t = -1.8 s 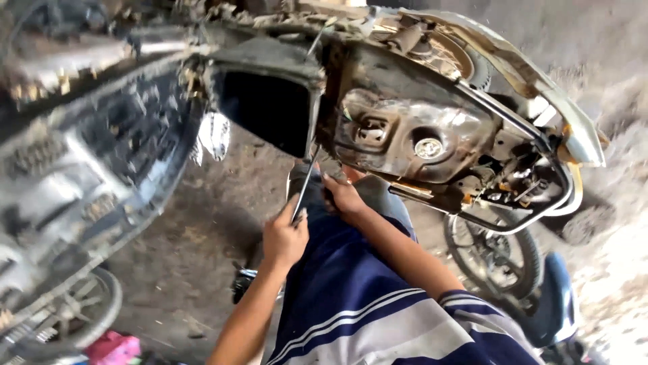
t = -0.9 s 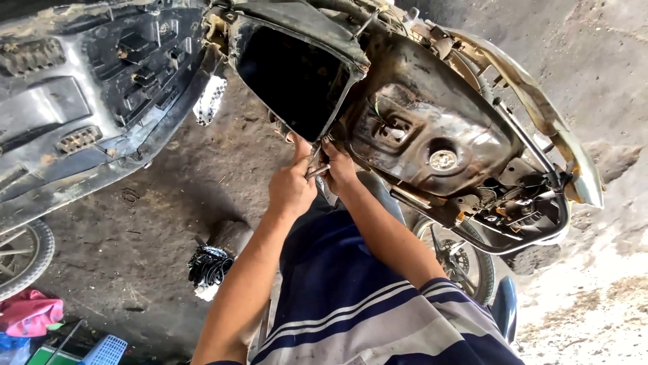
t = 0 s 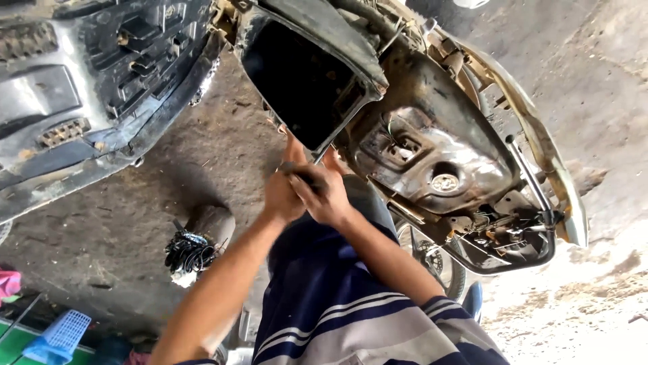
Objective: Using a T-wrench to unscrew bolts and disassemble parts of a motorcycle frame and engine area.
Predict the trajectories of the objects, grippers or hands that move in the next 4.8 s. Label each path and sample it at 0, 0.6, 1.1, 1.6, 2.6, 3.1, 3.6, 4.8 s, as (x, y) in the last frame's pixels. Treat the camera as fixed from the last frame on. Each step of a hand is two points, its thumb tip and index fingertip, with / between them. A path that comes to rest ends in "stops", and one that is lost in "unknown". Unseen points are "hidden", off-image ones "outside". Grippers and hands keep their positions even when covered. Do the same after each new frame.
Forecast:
metal T-handle wrench: (308, 168) (297, 173) (310, 181) (302, 180) (308, 172) (309, 169) (313, 165) (300, 184)
left hand: (309, 185)/(306, 184) (316, 166)/(277, 147) (318, 200)/(309, 173) (303, 201)/(309, 183) (310, 161)/(289, 154) (308, 178)/(308, 171) (308, 197)/(309, 183) (306, 187)/(305, 180)
right hand: (289, 177)/(283, 165) (318, 165)/(316, 172) (313, 156)/(311, 172) (309, 155)/(312, 172) (310, 151)/(312, 163) (309, 151)/(313, 165) (307, 148)/(308, 156) (315, 148)/(313, 160)

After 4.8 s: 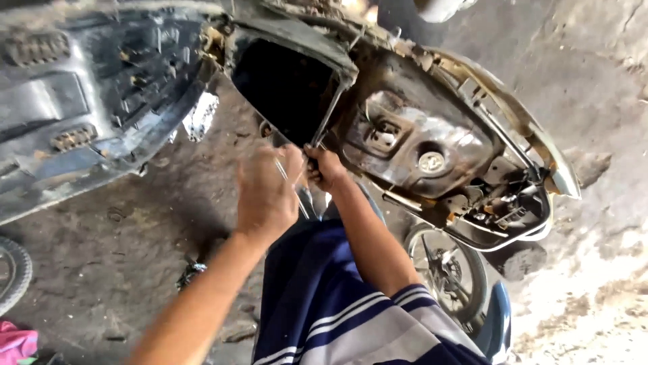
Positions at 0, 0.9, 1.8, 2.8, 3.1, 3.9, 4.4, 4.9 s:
metal T-handle wrench: (294, 177) (299, 172) (298, 170) (296, 168) (300, 169) (299, 167) (301, 162) (297, 169)
left hand: (296, 170)/(295, 164) (295, 175)/(290, 188) (296, 186)/(282, 186) (299, 185)/(279, 174) (298, 179)/(299, 187) (309, 179)/(319, 200) (268, 156)/(257, 164) (293, 167)/(285, 167)
right hand: (306, 149)/(306, 160) (307, 145)/(307, 156) (306, 146)/(299, 156) (303, 141)/(296, 153) stops

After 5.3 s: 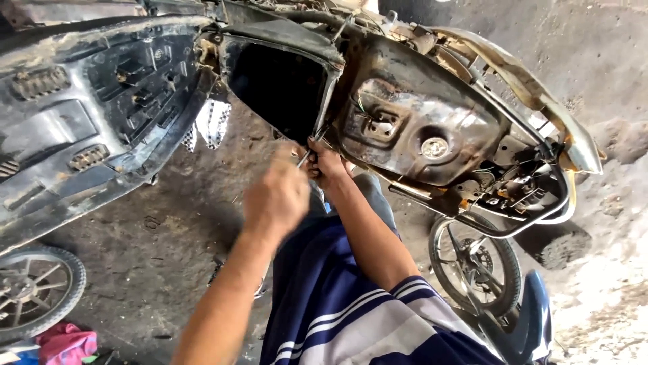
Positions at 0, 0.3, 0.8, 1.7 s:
metal T-handle wrench: (303, 162) (310, 162) (314, 173) (320, 202)
left hand: (305, 177)/(300, 179) (316, 196)/(311, 193) (308, 210)/(302, 203) (314, 212)/(311, 228)
right hand: (308, 138)/(310, 155) (307, 136)/(312, 153) (316, 142)/(316, 158) (321, 186)/(320, 195)

